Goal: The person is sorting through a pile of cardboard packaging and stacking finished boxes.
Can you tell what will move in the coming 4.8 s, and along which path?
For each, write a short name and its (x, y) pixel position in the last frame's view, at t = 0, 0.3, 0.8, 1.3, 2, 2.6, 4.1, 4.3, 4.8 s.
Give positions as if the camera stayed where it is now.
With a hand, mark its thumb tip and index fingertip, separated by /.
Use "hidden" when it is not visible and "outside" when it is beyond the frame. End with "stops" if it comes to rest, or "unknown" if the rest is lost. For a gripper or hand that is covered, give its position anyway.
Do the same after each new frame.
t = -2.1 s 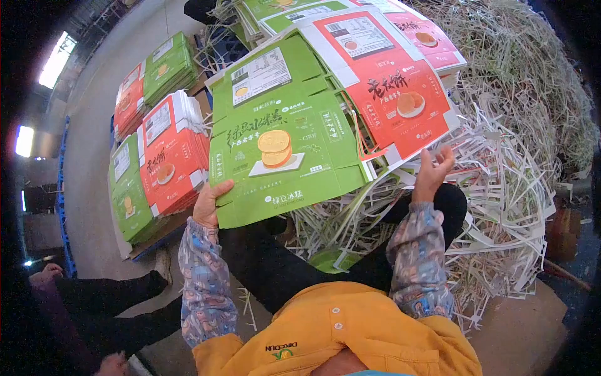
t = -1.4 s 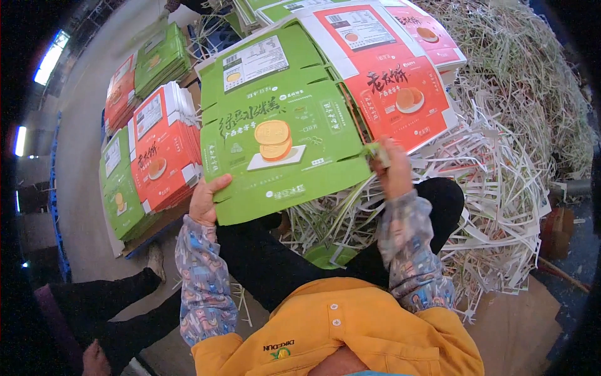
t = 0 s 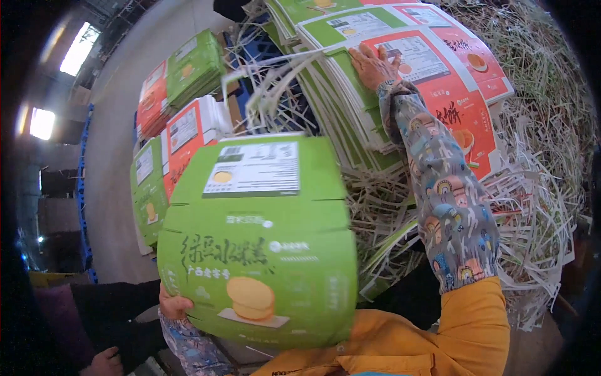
green cardboard box blank: (255, 240) (220, 253) (369, 133) (378, 155) (334, 163) (130, 200) (166, 185) (153, 189) (154, 190)
left hand: (189, 305)/(180, 266) (171, 300)/(159, 264) (296, 208)/(296, 183) (340, 196)/(342, 187) (300, 236)/(320, 209) (111, 240)/(109, 224) (167, 229)/(162, 232) (161, 226)/(156, 228) (241, 164)/(240, 154)
right hand: (354, 62)/(353, 49) (356, 56)/(360, 51) (495, 159)/(461, 154) (437, 177)/(430, 166) (393, 191)/(392, 171) (273, 238)/(271, 233) (387, 213)/(388, 213) (457, 178)/(461, 176) (469, 174)/(458, 167)

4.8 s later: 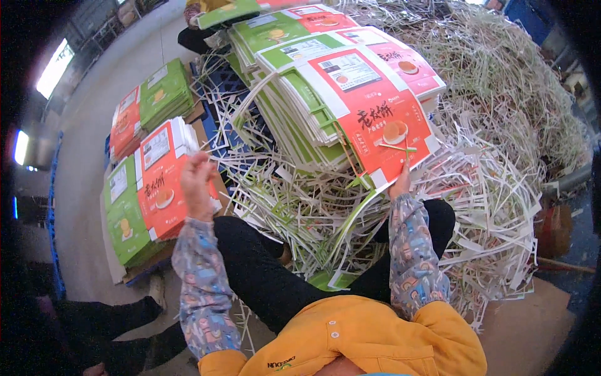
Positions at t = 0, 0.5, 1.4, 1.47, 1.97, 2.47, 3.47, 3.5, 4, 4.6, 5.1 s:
red cardboard box blank: (371, 111) (371, 108) (343, 132) (336, 136) (360, 134) (352, 134) (353, 123) (352, 125) (352, 127) (352, 128) (360, 133)
left hand: (207, 163)/(206, 155) (343, 214)/(346, 217) (349, 195)/(349, 182) (346, 197)/(347, 186) (309, 170)/(299, 164) (347, 188)/(349, 183) (333, 164)/(334, 151) (335, 166)/(336, 153) (345, 181)/(342, 168) (339, 176)/(339, 165) (350, 180)/(354, 176)
right hand: (410, 160)/(399, 157) (397, 169)/(398, 159) (375, 197)/(366, 195) (370, 197)/(364, 192) (400, 190)/(402, 183) (408, 184)/(407, 177) (412, 198)/(404, 205) (412, 194)/(404, 201) (440, 157)/(433, 158) (451, 152)/(463, 147) (398, 173)/(388, 167)

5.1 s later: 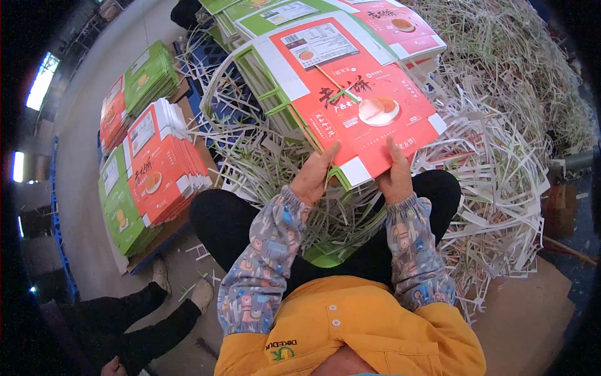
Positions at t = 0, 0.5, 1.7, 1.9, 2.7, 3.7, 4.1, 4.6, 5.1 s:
red cardboard box blank: (349, 94) (357, 93) (365, 108) (367, 103) (363, 113) (370, 84) (342, 107) (323, 118) (317, 127)
left hand: (339, 147)/(344, 142) (300, 174)/(296, 176) (310, 142)/(303, 143) (219, 147)/(218, 147) (252, 102)/(242, 93) (230, 24)/(214, 1) (300, 146)/(302, 145) (303, 169)/(303, 158) (293, 178)/(294, 169)
right hand: (394, 137)/(383, 131) (411, 137)/(403, 133) (428, 155)/(422, 147) (440, 153)/(430, 143) (433, 159)/(432, 149) (430, 161)/(420, 149) (378, 171)/(370, 165) (388, 148)/(387, 146) (372, 97)/(378, 103)

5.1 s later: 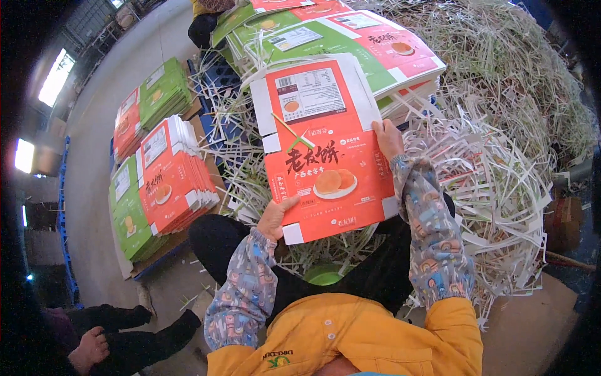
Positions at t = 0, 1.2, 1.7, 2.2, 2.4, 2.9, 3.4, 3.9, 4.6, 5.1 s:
red cardboard box blank: (321, 150) (243, 162) (160, 226) (132, 193) (139, 189) (138, 152) (230, 40) (309, 60) (308, 59) (181, 96)
white cardboard trim frame: hidden (406, 85) (355, 87) (363, 158) (288, 241) (453, 171) (429, 212) hidden hidden hidden
left hand: (297, 197)/(299, 190) (162, 229)/(168, 198) (122, 276)/(125, 265) (97, 249)/(98, 235) (104, 235)/(106, 225) (111, 189)/(114, 180) (178, 61)/(182, 55) (271, 63)/(262, 44) (260, 94)/(253, 77) (202, 166)/(198, 158)
right hand: (374, 122)/(381, 128) (442, 58)/(445, 58) (463, 62)/(459, 62) (449, 99)/(442, 96) (392, 205)/(392, 210) (569, 178)/(563, 177) (561, 160)/(569, 154) (351, 34)/(355, 4) (341, 34)/(351, 14) (159, 69)/(140, 52)

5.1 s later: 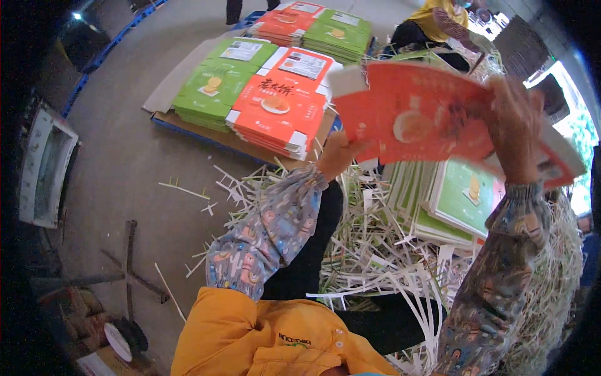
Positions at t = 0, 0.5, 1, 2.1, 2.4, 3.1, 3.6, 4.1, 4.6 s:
red cardboard box blank: (446, 118) (286, 53) (280, 97) (299, 92) stops
bunch of paper trim strips: hidden hidden hidden (415, 274) (404, 267) (399, 259) (418, 252) stops
left hand: (366, 147)/(366, 136) (271, 104)/(271, 105) (269, 125)/(267, 122) (390, 161)/(392, 160) (417, 202)/(420, 201) (425, 208)/(426, 205) (423, 208)/(424, 205) stops
right hand: (474, 100)/(488, 82) (380, 177)/(381, 163) (394, 233)/(399, 225) (442, 291)/(444, 280) (407, 282)/(413, 284) (422, 262)/(423, 266) (441, 220)/(435, 217) stops

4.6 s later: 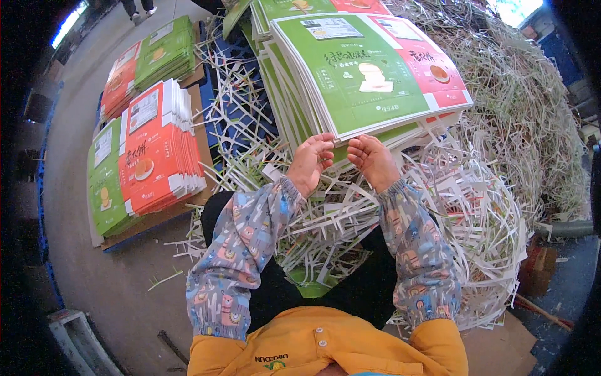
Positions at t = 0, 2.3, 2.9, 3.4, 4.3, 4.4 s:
green and red printed cardboard sheets: (380, 70) (385, 109) (372, 108) (365, 107) (367, 111) (369, 112)
left hand: (328, 144)/(331, 138) (259, 76)/(248, 68) (245, 83)/(232, 85) (335, 178)/(335, 169) (339, 179)/(338, 166) (340, 180)/(339, 166)
right hand: (365, 137)/(361, 136) (400, 204)/(389, 195) (389, 196)/(378, 188) (357, 192)/(347, 183) (399, 194)/(390, 187) (400, 195)/(390, 190)

